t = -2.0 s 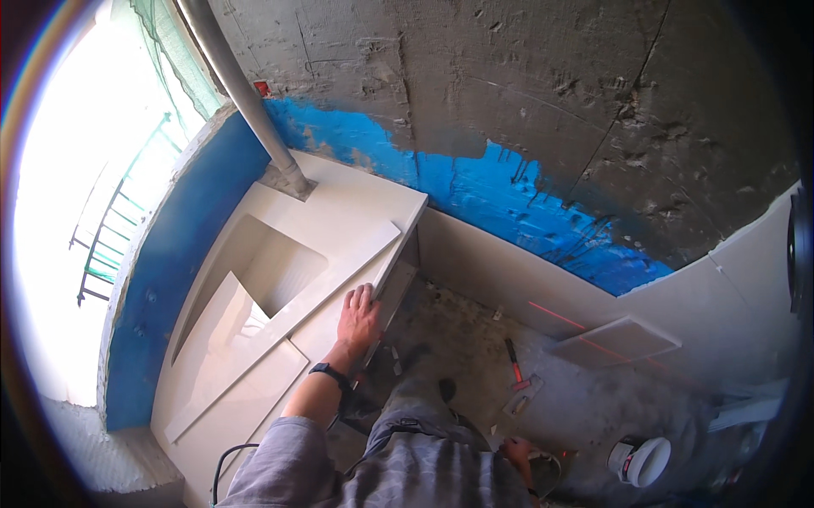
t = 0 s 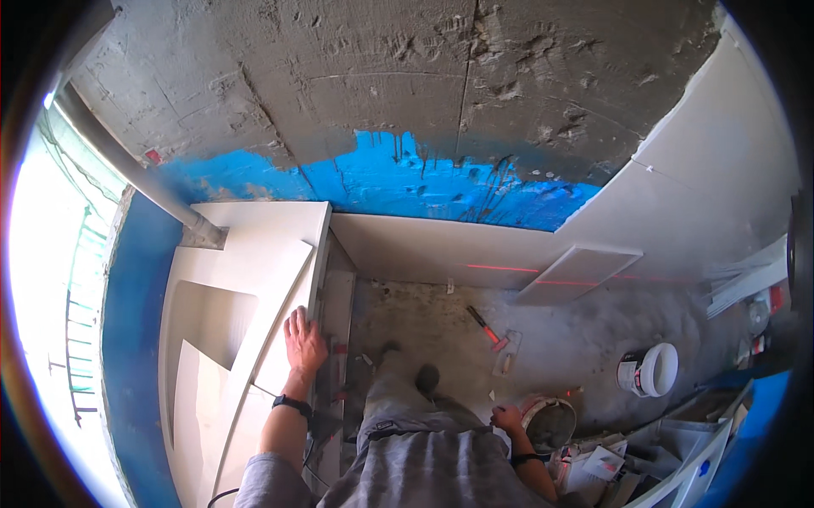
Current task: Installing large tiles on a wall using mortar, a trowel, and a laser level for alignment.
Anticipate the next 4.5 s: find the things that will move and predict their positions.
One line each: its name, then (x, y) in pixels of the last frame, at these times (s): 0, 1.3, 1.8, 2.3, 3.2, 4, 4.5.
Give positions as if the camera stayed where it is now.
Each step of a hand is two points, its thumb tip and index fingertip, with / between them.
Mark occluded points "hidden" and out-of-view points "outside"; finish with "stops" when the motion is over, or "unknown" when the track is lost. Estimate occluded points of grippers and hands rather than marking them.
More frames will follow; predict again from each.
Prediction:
right hand: (493, 408)/(491, 414) (492, 408)/(490, 413) (493, 404)/(490, 410) (510, 397)/(513, 400) (519, 390)/(518, 393) (497, 421)/(495, 427) (492, 423)/(487, 428)

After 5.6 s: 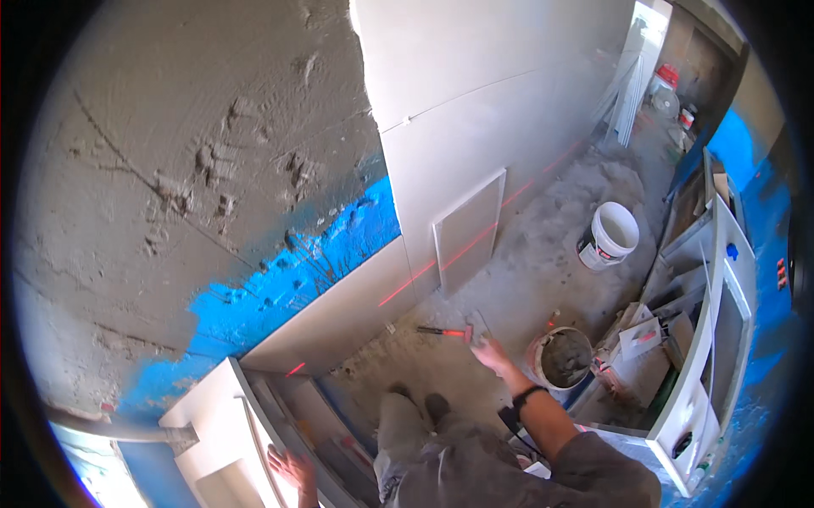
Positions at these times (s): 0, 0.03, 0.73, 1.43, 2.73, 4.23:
steel mortar trowel with wooden handle: (551, 326) (551, 326) (551, 326) (551, 326) (551, 326) (569, 359)
left hand: (300, 447)/(289, 443) (299, 451)/(288, 448) (306, 457)/(288, 448) (309, 461)/(298, 455) (304, 458)/(292, 453) (410, 375)/(399, 362)
right hand: (478, 345)/(482, 344) (464, 332)/(470, 330) (405, 252)/(422, 228) (411, 236)/(410, 246) (421, 333)/(423, 328) (551, 372)/(549, 374)

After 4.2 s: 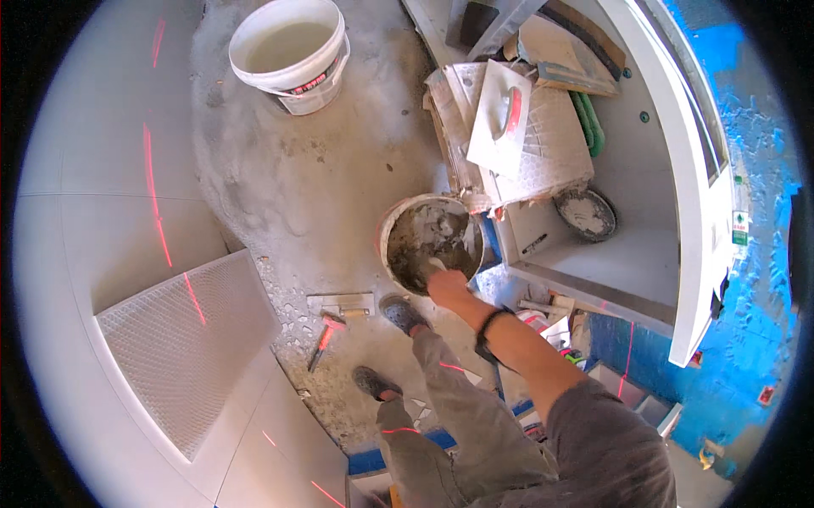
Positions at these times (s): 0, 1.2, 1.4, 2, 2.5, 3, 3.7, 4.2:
steel mortar trowel with wooden handle: (435, 263) (441, 239) (416, 245) (332, 447) outside outside outside outside
left hand: (375, 483)/(358, 483) (385, 486)/(373, 491) outside outside unknown
right hand: (437, 290)/(437, 288) (459, 269)/(467, 256) (447, 277)/(454, 263) (317, 421)/(297, 417) outside outside outside outside

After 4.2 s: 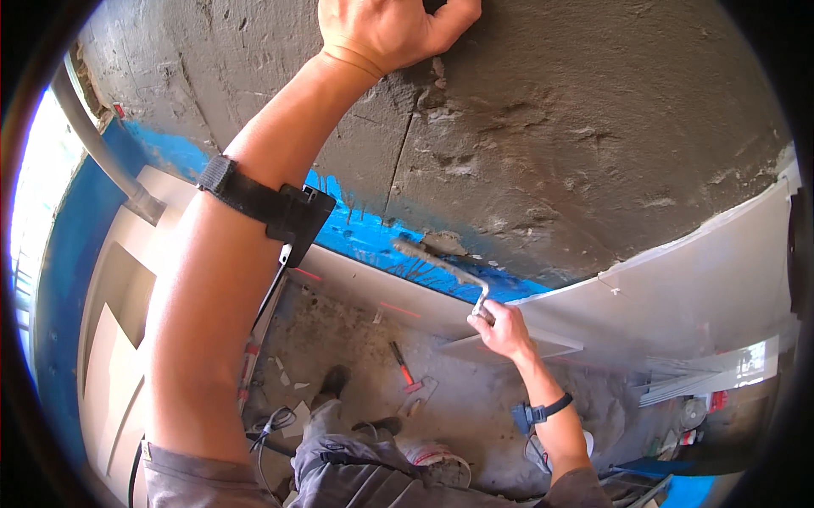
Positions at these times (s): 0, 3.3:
steel mortar trowel with wooden handle: (445, 267) (450, 475)
right hand: (471, 318)/(484, 316) (433, 489)/(438, 493)

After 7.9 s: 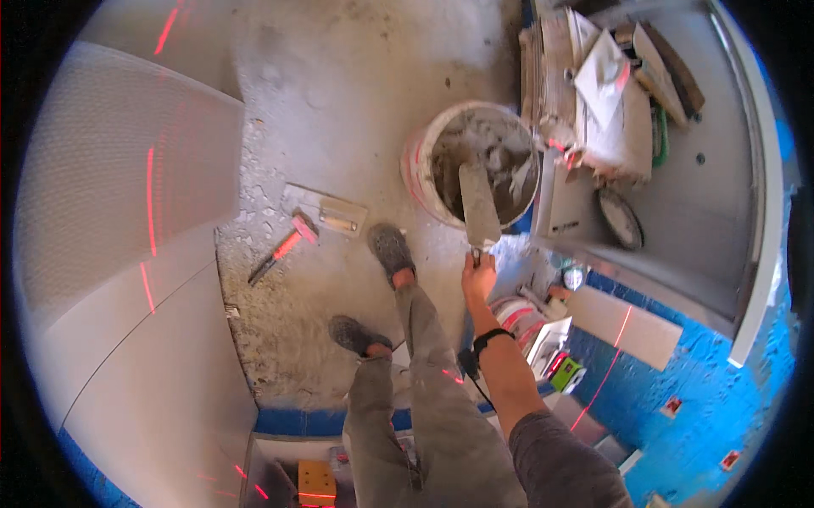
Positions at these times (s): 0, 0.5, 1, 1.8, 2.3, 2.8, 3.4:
steel mortar trowel with wooden handle: (478, 212) (474, 273) outside hidden (353, 312) (488, 209) (497, 218)
right hand: (464, 256)/(473, 261) (483, 336)/(492, 327) outside unknown

